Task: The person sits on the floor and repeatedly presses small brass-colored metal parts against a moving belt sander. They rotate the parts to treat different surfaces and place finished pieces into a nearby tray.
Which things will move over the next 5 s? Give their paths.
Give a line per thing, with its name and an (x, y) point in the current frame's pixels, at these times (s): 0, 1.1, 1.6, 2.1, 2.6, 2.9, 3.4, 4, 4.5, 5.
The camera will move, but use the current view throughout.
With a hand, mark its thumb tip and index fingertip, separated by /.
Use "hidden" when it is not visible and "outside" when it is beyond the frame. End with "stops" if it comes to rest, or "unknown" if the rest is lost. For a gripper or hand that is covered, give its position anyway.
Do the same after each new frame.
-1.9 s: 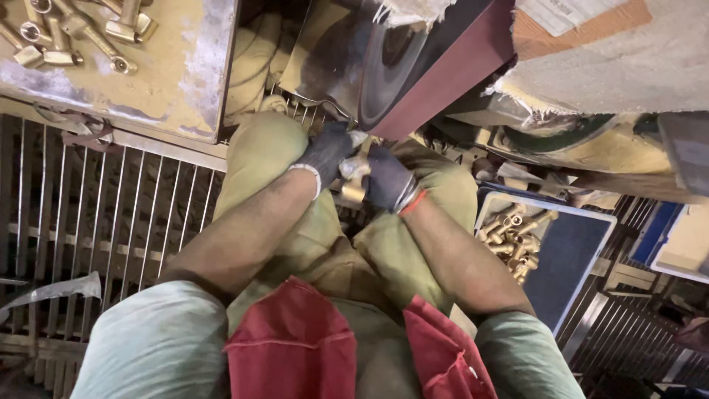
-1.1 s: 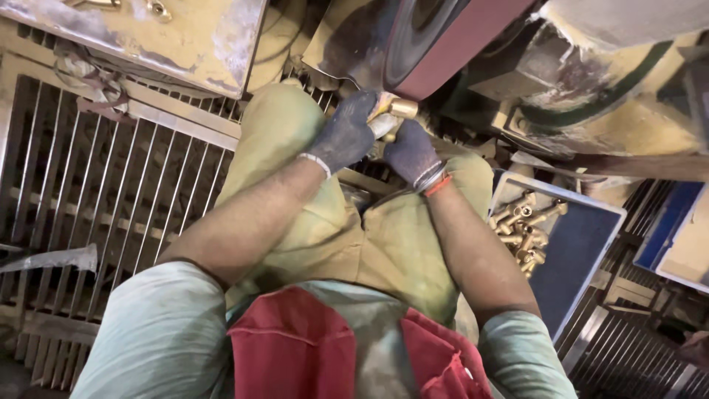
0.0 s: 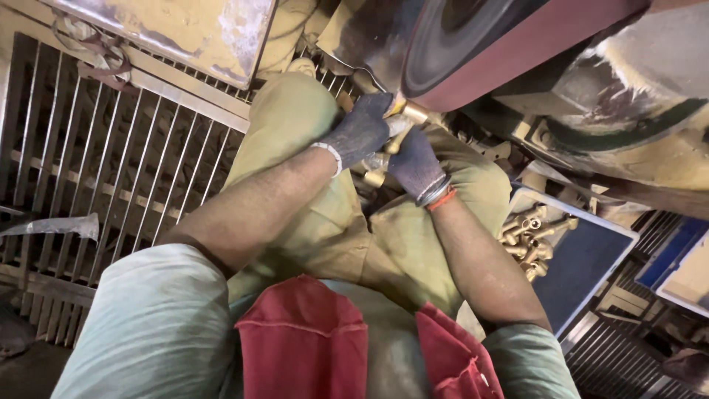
brass pipe fitting: (393, 145) (395, 152) (449, 176) (444, 219) (410, 139) (397, 143) (402, 132) (407, 140) (395, 133) (402, 135)
left hand: (404, 117)/(399, 106) (403, 121)/(404, 120) (454, 186)/(460, 156) (441, 209)/(447, 165) (424, 121)/(438, 112) (412, 118)/(419, 112) (407, 99)/(408, 105) (417, 116)/(423, 104) (395, 101)/(396, 109) (418, 107)/(421, 97)
right hand: (367, 158)/(375, 134) (381, 162)/(384, 138) (416, 187)/(417, 161) (416, 236)/(425, 200) (395, 142)/(405, 113) (373, 157)/(382, 120) (393, 135)/(386, 118) (395, 144)/(394, 126) (385, 158)/(379, 144) (378, 139)/(394, 106)

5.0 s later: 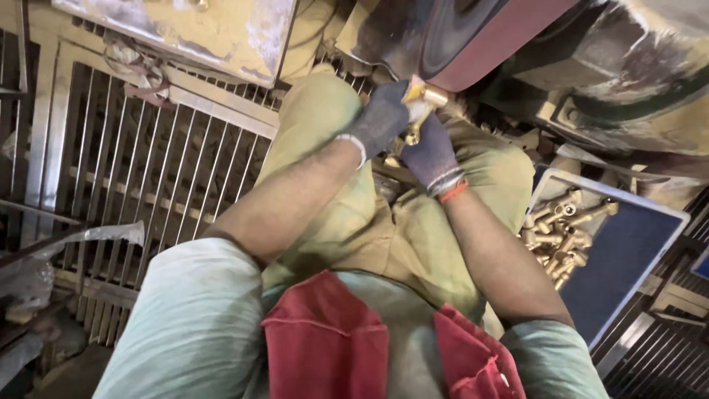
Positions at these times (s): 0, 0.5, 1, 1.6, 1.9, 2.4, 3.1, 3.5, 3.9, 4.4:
brass pipe fitting: (414, 133) (418, 129) (449, 171) (415, 144) (413, 132) (423, 128) (424, 130) (446, 119) (430, 138) (454, 136)
left hand: (428, 105)/(431, 95) (422, 102)/(424, 107) (452, 149)/(472, 121) (418, 116)/(418, 112) (411, 103)/(413, 108) (433, 101)/(431, 86) (425, 98)/(434, 96) (448, 111)/(451, 88) (429, 109)/(429, 108) (451, 123)/(463, 96)
right hand: (390, 139)/(404, 106) (408, 131)/(401, 125) (440, 207)/(419, 177) (397, 164)/(397, 141) (402, 153)/(399, 137) (405, 137)/(408, 114) (418, 146)/(414, 128) (436, 136)/(433, 121) (421, 147)/(419, 128) (432, 156)/(436, 141)

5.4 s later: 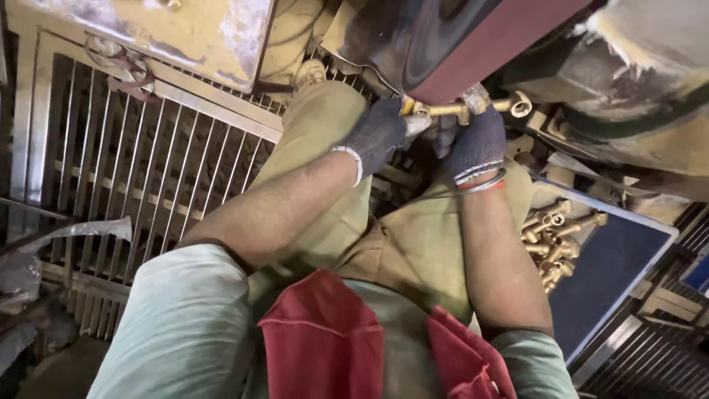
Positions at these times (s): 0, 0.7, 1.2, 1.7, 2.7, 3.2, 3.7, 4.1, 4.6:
brass pipe fitting: (464, 110) (464, 121) (521, 224) (480, 118) (463, 122) (467, 243) (521, 223) (478, 100) (471, 111)
left hand: (428, 118)/(429, 118) (435, 104)/(439, 100) (440, 225)/(453, 177) (439, 135)/(437, 125) (430, 114)/(432, 116) (446, 184)/(453, 165) (449, 210)/(469, 169) (434, 118)/(436, 109) (432, 109)/(431, 102)
right hand: (472, 88)/(455, 99) (476, 94)/(462, 98) (534, 241)/(499, 198) (508, 93)/(475, 113) (489, 101)/(459, 89) (503, 251)/(459, 233) (542, 248)/(504, 194) (499, 82)/(472, 98) (491, 94)/(474, 95)

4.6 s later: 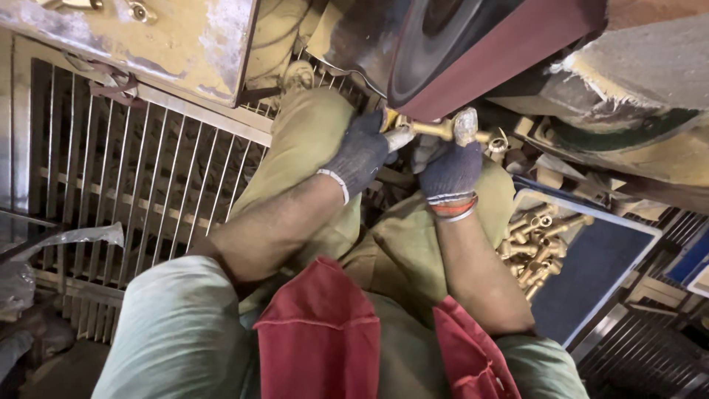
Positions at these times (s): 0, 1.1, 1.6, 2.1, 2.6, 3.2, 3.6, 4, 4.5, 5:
brass pipe fitting: (448, 132) (511, 250) (438, 127) (438, 134) (478, 241) (277, 73) hidden hidden hidden hidden
brass pipe fitting: hidden hidden hidden hidden hidden hidden hidden hidden (585, 273) (559, 296)
left hand: (410, 130)/(410, 122) (426, 231)/(433, 225) (405, 131)/(405, 128) (409, 135)/(405, 140) (404, 222)/(426, 181) (253, 120)/(246, 98) (269, 101)/(290, 99) (325, 164)/(326, 145) (375, 179)/(389, 161) (456, 243)/(467, 216)
right hand: (467, 115)/(451, 116) (480, 233)/(478, 207) (448, 107)/(435, 109) (428, 130)/(425, 124) (480, 256)/(458, 208) (470, 248)/(476, 228) (507, 279)/(513, 269) (484, 250)/(486, 241) (565, 275)/(585, 264) (527, 299)/(547, 275)

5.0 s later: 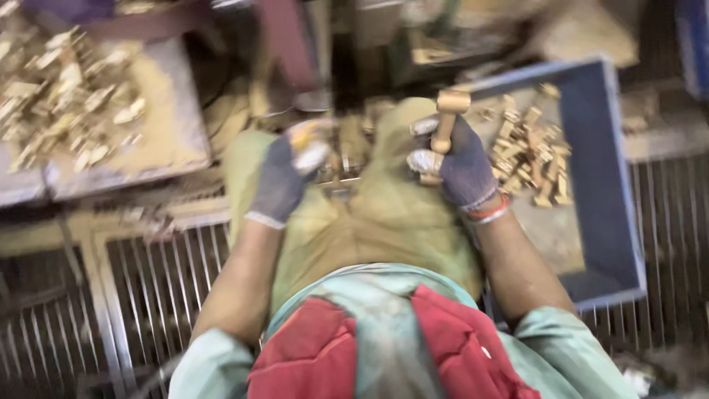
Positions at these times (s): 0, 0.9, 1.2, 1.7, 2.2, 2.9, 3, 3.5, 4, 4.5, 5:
brass pipe fitting: (442, 140) (318, 141) (315, 142) (313, 132) (319, 135) (321, 133) (319, 123) (321, 144) (321, 140) (314, 133) (313, 134)
left hand: (326, 150)/(325, 127) (313, 121)/(316, 119) (306, 117)/(309, 118) (306, 103)/(302, 93) (316, 112)/(318, 105) (315, 108)/(314, 105) (311, 103)/(303, 93) (311, 122)/(315, 120) (308, 120)/(304, 98) (312, 116)/(304, 96) (312, 112)/(316, 112)
right hand: (417, 159)/(422, 131) (312, 150)/(306, 144) (298, 144)/(297, 141) (299, 146)/(295, 128) (314, 144)/(307, 138) (314, 140)/(311, 126) (320, 139)/(315, 127) (317, 152)/(314, 146) (316, 167)/(296, 144) (314, 143)/(308, 131) (294, 147)/(292, 139)

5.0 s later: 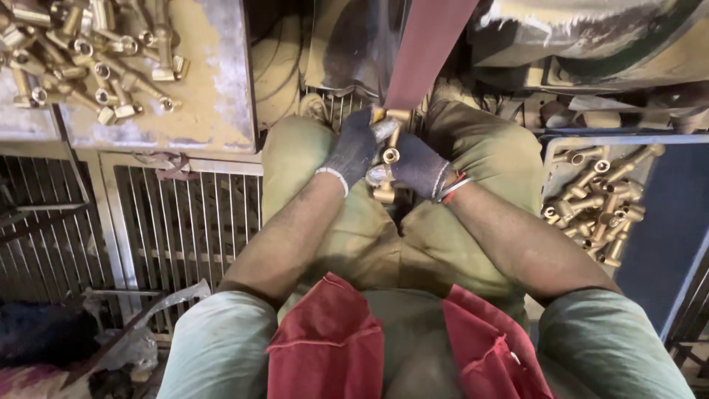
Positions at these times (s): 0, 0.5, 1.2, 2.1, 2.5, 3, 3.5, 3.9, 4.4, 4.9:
brass pipe fitting: (391, 155) (392, 143) (390, 146) (391, 155) (387, 150) (382, 144) (461, 226) (409, 205) (384, 144) (384, 140)
left hand: (392, 124)/(396, 123) (393, 115)/(394, 113) (384, 122)/(387, 124) (382, 124)/(384, 126) (380, 117)/(385, 112) (371, 111)/(375, 117) (437, 241)/(451, 206) (415, 208)/(419, 172) (385, 122)/(385, 116) (389, 120)/(388, 116)
right hand: (373, 175)/(369, 160) (380, 163)/(379, 154) (377, 165)/(375, 165) (380, 166)/(371, 164) (376, 169)/(371, 150) (368, 150)/(363, 152) (432, 179)/(415, 172) (384, 229)/(382, 199) (364, 169)/(363, 144) (383, 149)/(380, 130)

